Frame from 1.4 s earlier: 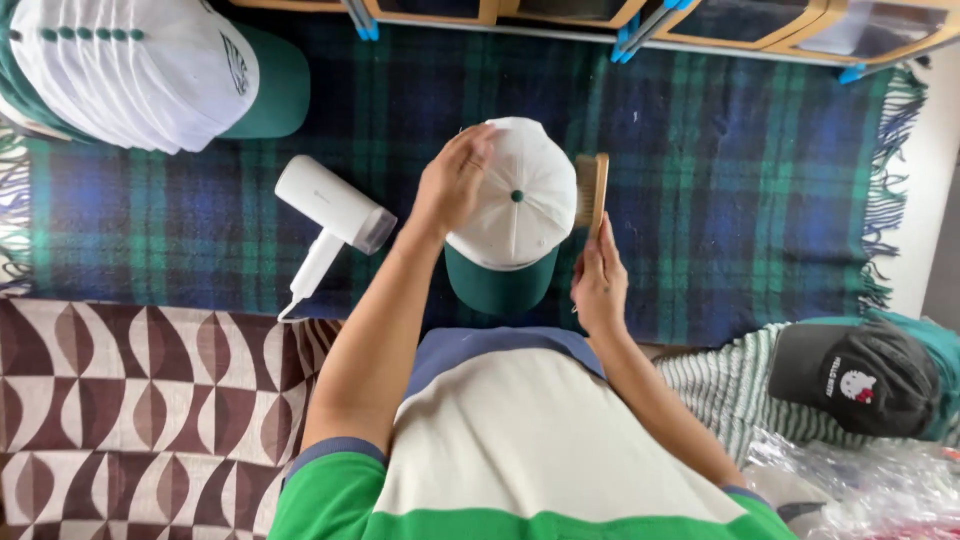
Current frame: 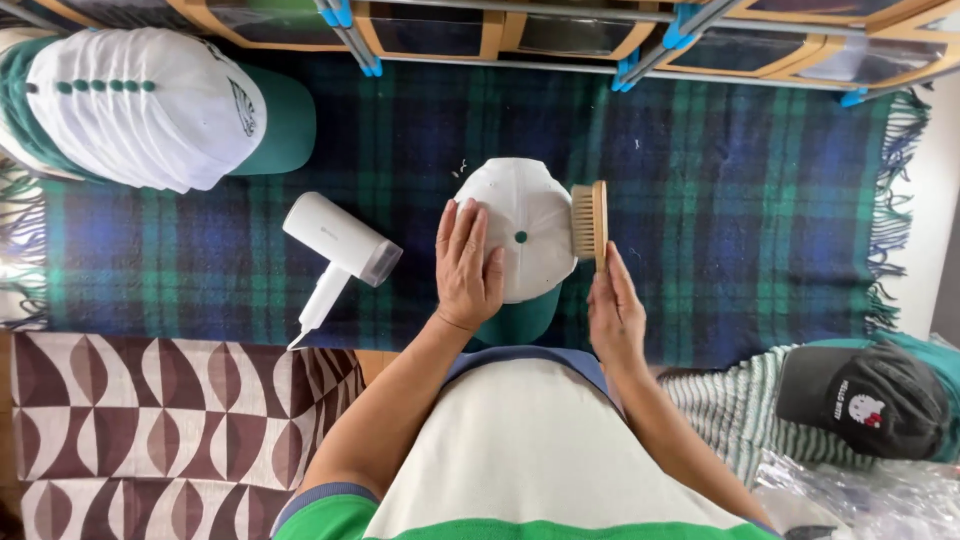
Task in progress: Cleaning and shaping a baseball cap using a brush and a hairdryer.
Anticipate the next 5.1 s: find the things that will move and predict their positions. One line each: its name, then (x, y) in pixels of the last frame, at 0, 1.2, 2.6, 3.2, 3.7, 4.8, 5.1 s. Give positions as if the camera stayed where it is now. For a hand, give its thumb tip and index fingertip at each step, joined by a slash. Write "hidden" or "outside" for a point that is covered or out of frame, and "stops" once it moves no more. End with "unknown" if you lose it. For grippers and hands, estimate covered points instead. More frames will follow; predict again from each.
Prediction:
wooden bristle brush: (594, 228) (551, 172) (596, 250) (571, 184) (601, 199) (462, 157) (532, 162)
left hand: (499, 249)/(483, 210) (493, 252)/(477, 214) (488, 249)/(472, 211) (492, 251)/(475, 214) (455, 288)/(458, 289) (443, 180)/(421, 183) (511, 170)/(489, 179)
right hand: (602, 275)/(611, 247) (585, 213)/(577, 189) (596, 290)/(601, 270) (598, 224)/(595, 198) (614, 231)/(612, 216) (558, 261)/(562, 245) (537, 272)/(549, 252)

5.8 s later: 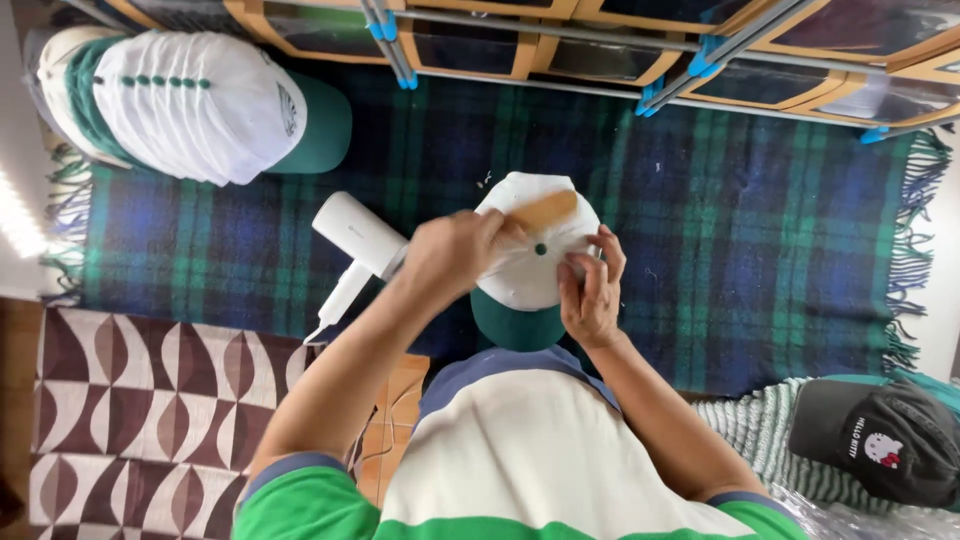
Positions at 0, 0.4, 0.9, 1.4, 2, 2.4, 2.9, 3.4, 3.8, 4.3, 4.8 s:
wooden bristle brush: (540, 213) (548, 219) (536, 227) (458, 180) (557, 168) (546, 198) (453, 255) (455, 243) (534, 246) (474, 248) (455, 245)
left hand: (511, 231)/(494, 232) (520, 236)/(501, 234) (512, 249)/(497, 248) (440, 193)/(429, 208) (548, 164)/(520, 172) (524, 215)/(497, 224) (440, 273)/(450, 294) (444, 269)/(464, 284) (520, 279)/(498, 290) (466, 281)/(467, 287) (449, 283)/(444, 288)
right hand: (563, 266)/(572, 260) (582, 235)/(584, 227) (585, 221)/(587, 193) (585, 220)/(587, 193) (586, 221)/(593, 208) (590, 212)/(594, 200) (559, 190)/(555, 170) (564, 187)/(561, 169) (567, 183)/(562, 172) stops

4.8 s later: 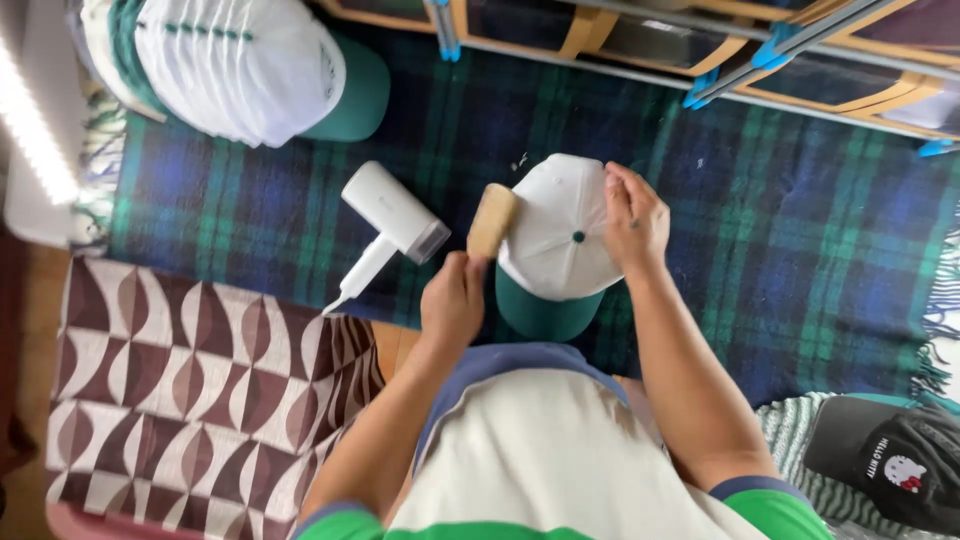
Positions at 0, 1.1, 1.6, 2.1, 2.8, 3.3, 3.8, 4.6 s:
wooden bristle brush: (489, 225) (511, 172) (514, 111) (545, 232) (608, 219) (636, 250) (543, 299) (501, 301)
left hand: (479, 263)/(473, 268) (492, 172)/(476, 207) (498, 151)/(485, 166) (520, 232)/(508, 198) (497, 254)/(502, 245) (498, 270)/(505, 285) (500, 268)/(505, 285) (450, 275)/(499, 291)
right hand: (615, 177)/(609, 167) (623, 177)/(613, 169) (619, 189)/(623, 176) (592, 266)/(582, 243) (622, 262)/(629, 243) (638, 293)/(629, 292) (563, 340)/(579, 333) (529, 330)/(550, 336)

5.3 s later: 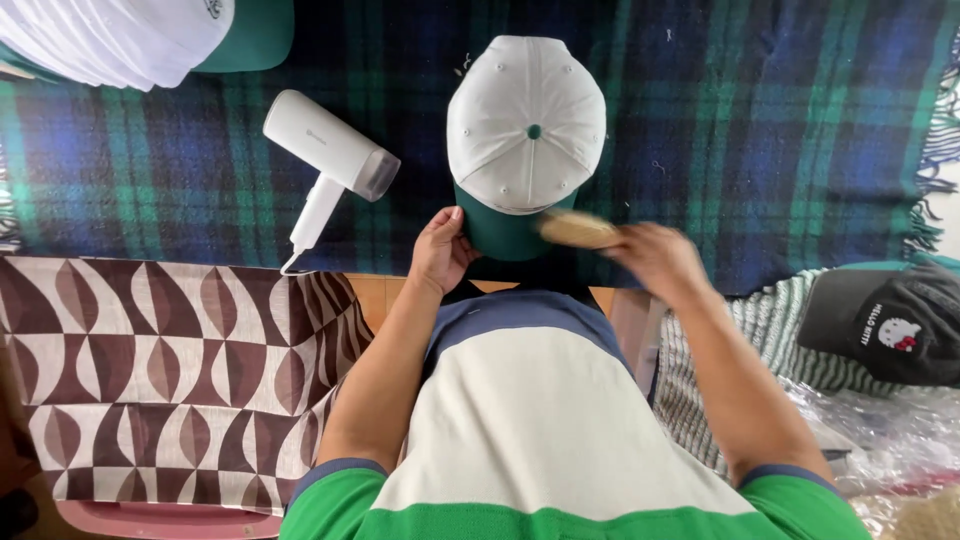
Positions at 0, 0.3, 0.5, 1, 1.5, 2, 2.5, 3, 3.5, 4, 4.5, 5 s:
wooden bristle brush: (582, 231) (495, 244) (576, 216) (651, 186) (641, 139) (591, 199) (621, 115) (612, 129) (611, 90) (615, 122) (596, 143) (614, 139)
right hand: (610, 246)/(618, 240) (549, 250)/(560, 251) (609, 221)/(613, 222) (655, 223)/(671, 213) (639, 188)/(648, 205) (599, 223)/(584, 243) (630, 151)/(622, 163) (623, 180)/(613, 184) (625, 140)/(618, 147) (629, 149)/(614, 166) (612, 190)/(597, 200) (628, 185)/(626, 181)

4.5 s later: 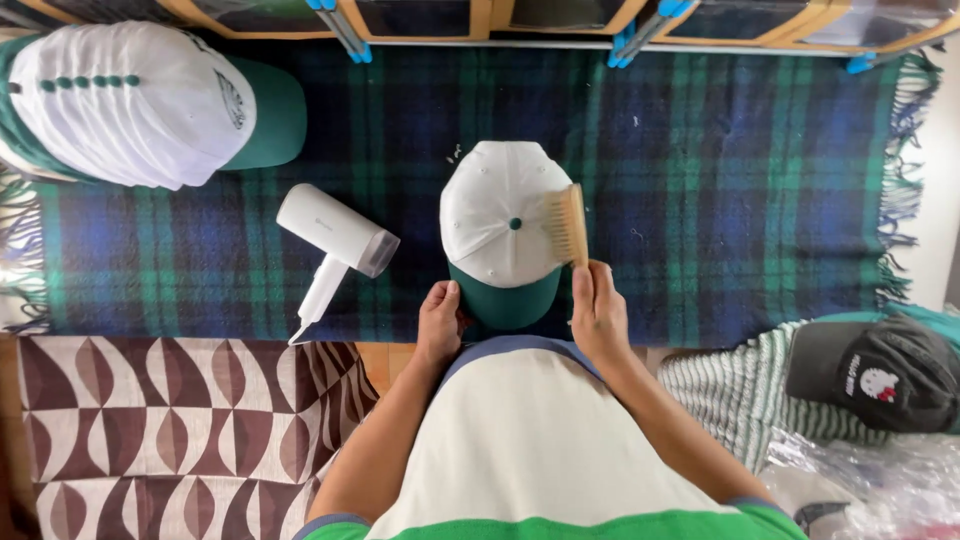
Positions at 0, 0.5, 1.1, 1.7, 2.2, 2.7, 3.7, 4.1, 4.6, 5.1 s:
wooden bristle brush: (570, 228) (584, 227) (585, 201) (594, 209) (519, 198) (389, 251) (529, 211) (552, 149) (500, 137) (467, 140)
left hand: (451, 286)/(460, 289) (453, 287)/(462, 291) (451, 284)/(460, 289) (451, 284)/(460, 292) (475, 280)/(471, 268) (425, 276)/(415, 282) (487, 228)/(492, 195) (535, 155)/(518, 159) (479, 136)/(478, 139) (433, 176)/(439, 136)
right hand: (587, 270)/(575, 276) (598, 268)/(598, 262) (602, 220)/(596, 235) (604, 240)/(597, 253) (525, 251)/(536, 238) (575, 266)/(579, 258) (532, 262)/(532, 254) (534, 255)/(533, 251) (536, 249)/(537, 246) (541, 237)/(543, 234)

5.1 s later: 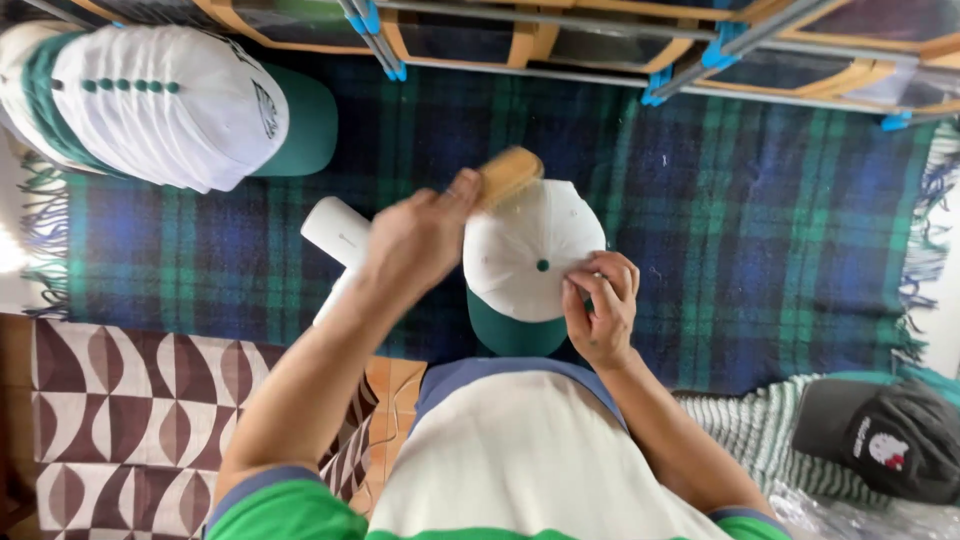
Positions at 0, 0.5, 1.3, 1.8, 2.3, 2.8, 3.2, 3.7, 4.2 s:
wooden bristle brush: (502, 179) (484, 191) (551, 182) (565, 228) (455, 265) (466, 244) (530, 249) (451, 275) (438, 264)
left hand: (465, 211)/(475, 172) (455, 232)/(451, 196) (503, 197)/(516, 170) (521, 264)/(531, 221) (459, 306)/(438, 272) (459, 293)/(443, 255) (490, 302)/(506, 269) (452, 315)/(435, 282) (437, 302)/(423, 274)
right hand: (567, 279)/(570, 276) (572, 257)/(584, 218) (573, 254)/(596, 217) (596, 233)/(601, 213) (572, 220)/(575, 191) (568, 219)/(575, 190) (585, 219)/(584, 195) stops

